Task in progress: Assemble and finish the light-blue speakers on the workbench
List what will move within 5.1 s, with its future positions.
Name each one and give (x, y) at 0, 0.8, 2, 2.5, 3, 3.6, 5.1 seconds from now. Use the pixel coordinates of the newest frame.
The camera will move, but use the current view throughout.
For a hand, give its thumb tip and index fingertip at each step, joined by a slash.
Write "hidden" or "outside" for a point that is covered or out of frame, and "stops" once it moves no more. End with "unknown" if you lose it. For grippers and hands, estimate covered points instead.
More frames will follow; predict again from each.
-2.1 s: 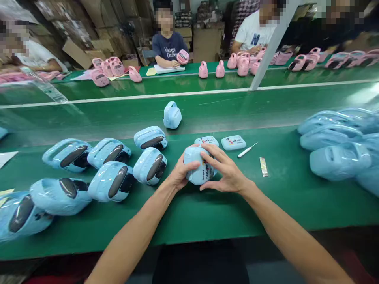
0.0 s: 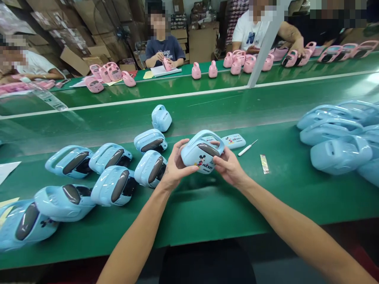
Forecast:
light-blue speaker with handle: (201, 152) (208, 153) (183, 113) stops
light-blue speaker with handle: (150, 169) (150, 169) (145, 175) (185, 145) (178, 145) (177, 146) (169, 144)
light-blue Mickey cover plate: (234, 141) (234, 141) (234, 141) (234, 141) (227, 141) (224, 134) (236, 137)
left hand: (200, 169)/(190, 142) (191, 152)/(196, 146) unknown
right hand: (210, 159)/(207, 144) (205, 164)/(209, 146) (151, 164)/(139, 165) (197, 131)/(193, 132) (231, 147)/(224, 134) (229, 132)/(219, 129) (206, 153)/(192, 144)

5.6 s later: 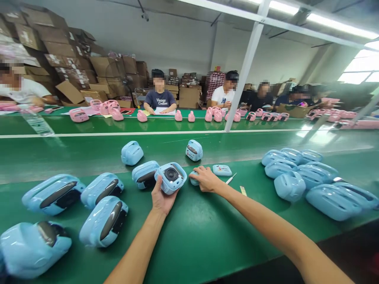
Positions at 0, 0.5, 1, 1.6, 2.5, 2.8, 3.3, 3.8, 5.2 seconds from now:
light-blue speaker with handle: (171, 177) (173, 179) (189, 186) (189, 187) (192, 191) (189, 192) (189, 191) (187, 192) (190, 183)
light-blue Mickey cover plate: (195, 177) (210, 169) (199, 184) (197, 185) (193, 193) (185, 196) (194, 194) (194, 194) (190, 195)
left hand: (163, 175)/(164, 170) (168, 175)/(168, 171) (197, 189)/(182, 173) (196, 189)/(185, 172) (188, 186)/(192, 182) (178, 193)/(187, 175) (191, 187)/(189, 177) (194, 188)/(185, 177) (190, 189)/(181, 177)
right hand: (200, 185)/(189, 179) (213, 160)/(204, 157) (196, 185)/(195, 171) (196, 185)/(193, 173) (195, 211)/(195, 171) (201, 204)/(201, 170) (190, 215)/(187, 180) (190, 212)/(188, 182) (195, 194)/(198, 178)

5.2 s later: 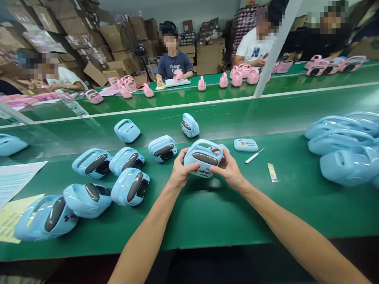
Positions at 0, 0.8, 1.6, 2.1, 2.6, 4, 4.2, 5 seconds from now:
light-blue speaker with handle: (203, 158) (205, 158) (225, 174) (226, 174) (229, 175) (231, 175) (231, 174) (217, 169)
light-blue Mickey cover plate: (203, 170) (205, 171) hidden hidden hidden hidden hidden (225, 182)
small flat yellowish blade: (272, 172) (272, 172) (272, 169) (272, 170) (236, 192) (231, 193) (231, 196) (261, 170)
left hand: (201, 164)/(193, 151) (204, 167)/(195, 149) (229, 193)/(223, 166) (228, 194)/(227, 165) (231, 195)/(229, 166) (230, 193)/(230, 167) (230, 193)/(230, 167) (218, 188)/(221, 161)
right hand: (208, 170)/(212, 153) (209, 170)/(213, 149) (270, 167)/(272, 166) (264, 170)/(266, 173) (227, 191)/(225, 192) (229, 190)/(225, 195) (229, 191)/(223, 195) (259, 170)/(266, 162)

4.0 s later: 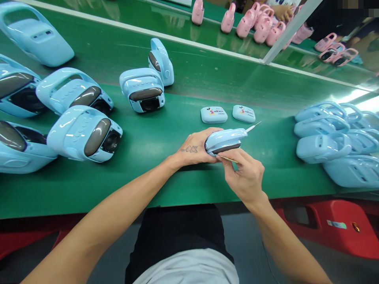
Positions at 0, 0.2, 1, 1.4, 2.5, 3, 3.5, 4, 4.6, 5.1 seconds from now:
light-blue speaker with handle: (224, 141) (225, 141) (215, 132) (218, 135) (221, 139) (224, 139) (226, 147) (235, 151) stops
light-blue Mickey cover plate: hidden hidden (221, 147) (219, 153) hidden (228, 156) hidden hidden hidden hidden
small flat yellowish blade: (228, 159) (225, 162) (251, 141) (266, 140) (266, 140) (266, 140) (266, 140) (250, 138) (276, 160) (266, 159)
left hand: (220, 159)/(225, 133) (220, 159)/(225, 132) (215, 153)/(220, 123) (212, 156)/(219, 127) (222, 155)/(218, 132) (220, 161)/(223, 135) (224, 169)/(232, 121) (236, 166)/(244, 140) (242, 168)/(250, 143) (243, 167)/(251, 144)
right hand: (223, 156)/(218, 160) (223, 156)/(215, 161) (250, 141)/(256, 135) (225, 158)/(240, 119) (254, 127)/(221, 130) (228, 162)/(241, 126) (222, 162)/(230, 129) (248, 142)/(248, 134) (251, 159)/(252, 161) (250, 156)/(245, 161)

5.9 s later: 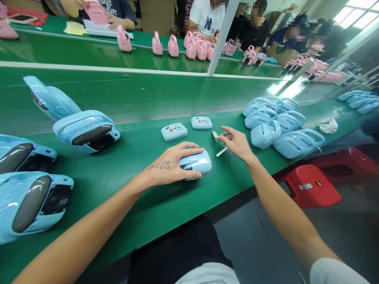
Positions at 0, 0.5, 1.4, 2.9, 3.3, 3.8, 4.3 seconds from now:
light-blue speaker with handle: (197, 163) (182, 161) (182, 162) (157, 105) (136, 96) stops
light-blue speaker with handle: (86, 131) (86, 131) (86, 131) (86, 131) (88, 143) (142, 145) (135, 141)
light-blue Mickey cover plate: hidden hidden hidden (164, 110) (156, 106) stops
thin white screwdriver: (223, 151) (221, 138) (226, 139) stops
left hand: (204, 176)/(205, 152) (184, 169)/(184, 154) (184, 173)/(175, 146) (166, 166)/(167, 166) (165, 165)/(164, 164) (117, 138)/(147, 137) (113, 137)/(140, 133)
right hand: (220, 138)/(219, 129) (221, 140)/(219, 140) (198, 139)/(178, 147) (168, 89)/(169, 83) (90, 132)/(86, 126) (140, 122)/(151, 133) (179, 143)/(162, 132)

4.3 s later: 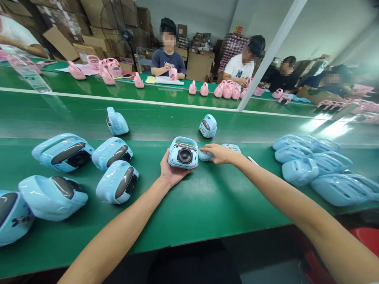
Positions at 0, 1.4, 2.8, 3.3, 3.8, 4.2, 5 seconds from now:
light-blue speaker with handle: (183, 153) (183, 155) (186, 155) (189, 155) (187, 156) (190, 160) (193, 162)
light-blue Mickey cover plate: (205, 155) (204, 157) (199, 155) (198, 156) (192, 156) (192, 160) (198, 165)
left hand: (171, 147)/(186, 148) (173, 149)/(186, 149) (192, 163)/(186, 146) (196, 166)/(191, 153) (187, 156)/(188, 154) (185, 153)/(189, 152) (193, 158)/(192, 152)
right hand: (212, 161)/(199, 150) (197, 157)/(197, 146) (198, 163)/(199, 149) (194, 168)/(196, 149) (194, 172)/(194, 152) (191, 175)/(194, 157) (189, 185)/(192, 154)

